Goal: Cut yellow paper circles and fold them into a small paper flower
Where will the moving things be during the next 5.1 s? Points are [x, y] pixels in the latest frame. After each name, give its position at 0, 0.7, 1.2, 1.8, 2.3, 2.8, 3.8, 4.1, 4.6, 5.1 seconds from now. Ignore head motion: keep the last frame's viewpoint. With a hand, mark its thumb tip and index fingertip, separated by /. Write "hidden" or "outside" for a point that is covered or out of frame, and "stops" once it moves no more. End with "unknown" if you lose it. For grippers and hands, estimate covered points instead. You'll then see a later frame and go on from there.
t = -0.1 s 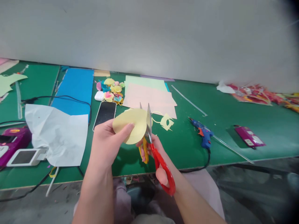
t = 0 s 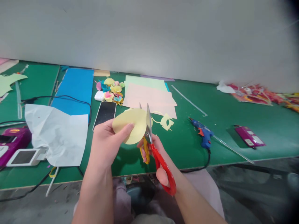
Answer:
red and yellow handled scissors: [151, 144] [153, 145] [155, 146] [157, 145] [160, 145] [164, 146] [168, 124] [176, 120] [176, 149] [171, 150]
yellow paper circle: [131, 125] [131, 126] [132, 127] [131, 127] [131, 128] [131, 130] [151, 133] [154, 126] [131, 116] [131, 121]
left hand: [134, 124]/[131, 122] [133, 125]/[129, 124] [134, 125]/[129, 126] [135, 125]/[130, 126] [135, 127]/[130, 128] [135, 127]/[130, 130] [154, 134]/[149, 136] [162, 126]/[154, 124] [136, 115]/[128, 111] [136, 120]/[128, 118]

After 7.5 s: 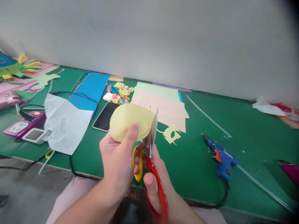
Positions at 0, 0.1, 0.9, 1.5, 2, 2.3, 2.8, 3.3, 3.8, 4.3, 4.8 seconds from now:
red and yellow handled scissors: [150, 158] [150, 158] [150, 158] [149, 158] [150, 158] [151, 158] [151, 159] [153, 159] [154, 159] [155, 160] [157, 160]
yellow paper circle: [131, 123] [131, 123] [129, 122] [127, 119] [124, 118] [122, 117] [118, 117] [115, 117] [114, 118] [117, 121] [126, 126]
left hand: [138, 120]/[134, 126] [138, 120]/[134, 127] [134, 124]/[130, 118] [133, 120]/[129, 117] [131, 119]/[126, 117] [129, 117]/[125, 118] [128, 116]/[122, 117] [123, 116]/[118, 117] [121, 118]/[115, 117] [125, 121]/[121, 122] [134, 126]/[129, 132]
right hand: [147, 180]/[140, 159] [148, 178]/[140, 159] [148, 181]/[136, 155] [151, 178]/[136, 153] [150, 180]/[137, 157] [149, 181]/[139, 157] [151, 184]/[140, 158] [151, 187]/[142, 159] [150, 182]/[147, 160] [147, 171]/[145, 159] [154, 144]/[141, 157]

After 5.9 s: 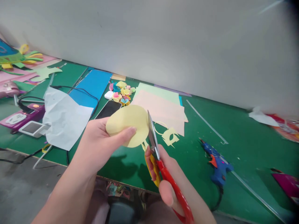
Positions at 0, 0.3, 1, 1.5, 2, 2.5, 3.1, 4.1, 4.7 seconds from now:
red and yellow handled scissors: [159, 161] [161, 161] [165, 162] [167, 163] [171, 164] [197, 153] [187, 146] [182, 163] [166, 152]
yellow paper circle: [128, 126] [128, 127] [129, 128] [130, 128] [131, 130] [135, 129] [152, 149] [144, 129] [142, 124]
left hand: [138, 127]/[131, 132] [139, 130]/[132, 129] [140, 132]/[134, 131] [140, 135]/[134, 131] [139, 136]/[134, 135] [141, 131]/[138, 132] [153, 152]/[146, 157] [146, 128]/[144, 127] [146, 125]/[145, 123]
right hand: [165, 189]/[145, 157] [143, 184]/[149, 159] [146, 191]/[157, 168] [152, 179]/[161, 167] [155, 166]/[162, 168] [183, 162]/[180, 150] [164, 149]/[174, 140] [173, 195]/[164, 152] [154, 164]/[151, 142]

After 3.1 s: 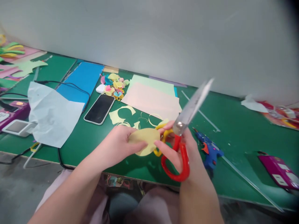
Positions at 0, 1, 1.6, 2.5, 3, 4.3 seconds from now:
red and yellow handled scissors: [178, 135] [170, 151] [157, 142] [152, 143] [147, 148] [152, 146]
yellow paper circle: [144, 141] [134, 120] [131, 115] [108, 104] [114, 108] [128, 116]
left hand: [146, 143]/[139, 148] [137, 119]/[136, 119] [135, 116]/[135, 114] [112, 106]/[108, 101] [117, 109]/[114, 105] [132, 118]/[130, 115]
right hand: [155, 140]/[165, 130] [159, 183]/[153, 142] [143, 154]/[142, 133] [153, 179]/[139, 136] [139, 154]/[132, 143] [154, 168]/[140, 142]

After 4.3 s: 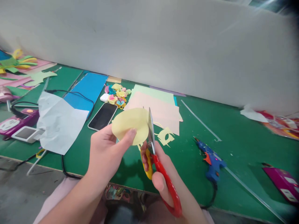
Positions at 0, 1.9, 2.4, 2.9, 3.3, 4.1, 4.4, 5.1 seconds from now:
red and yellow handled scissors: [154, 155] [154, 159] [155, 159] [158, 161] [160, 161] [163, 162] [166, 154] [172, 140]
yellow paper circle: [131, 126] [125, 126] [124, 127] [124, 128] [125, 129] [125, 131] [128, 130] [149, 144]
left hand: [135, 128]/[133, 125] [130, 128]/[125, 128] [128, 128]/[125, 129] [128, 131]/[126, 130] [129, 133]/[126, 131] [128, 132]/[126, 134] [131, 133]/[129, 135] [151, 145]/[147, 150]
right hand: [156, 176]/[142, 151] [153, 182]/[146, 161] [146, 169]/[146, 160] [148, 179]/[151, 165] [144, 179]/[153, 167] [155, 150]/[156, 165] unknown

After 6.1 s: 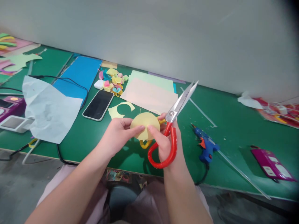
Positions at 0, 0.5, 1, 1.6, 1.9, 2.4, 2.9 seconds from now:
red and yellow handled scissors: [169, 123] [161, 138] [140, 144] stops
yellow paper circle: [145, 126] [123, 105] [107, 98] [118, 104] stops
left hand: [148, 127]/[144, 130] [124, 105]/[122, 106] [107, 98]/[107, 100] [117, 106]/[117, 107] [119, 108]/[119, 110] [117, 108]/[119, 110] [117, 107]/[116, 109]
right hand: [149, 124]/[158, 120] [157, 165]/[147, 129] [139, 173]/[130, 140] [138, 173]/[129, 138] [137, 170]/[130, 138] [136, 169]/[128, 137] [137, 167]/[129, 140]

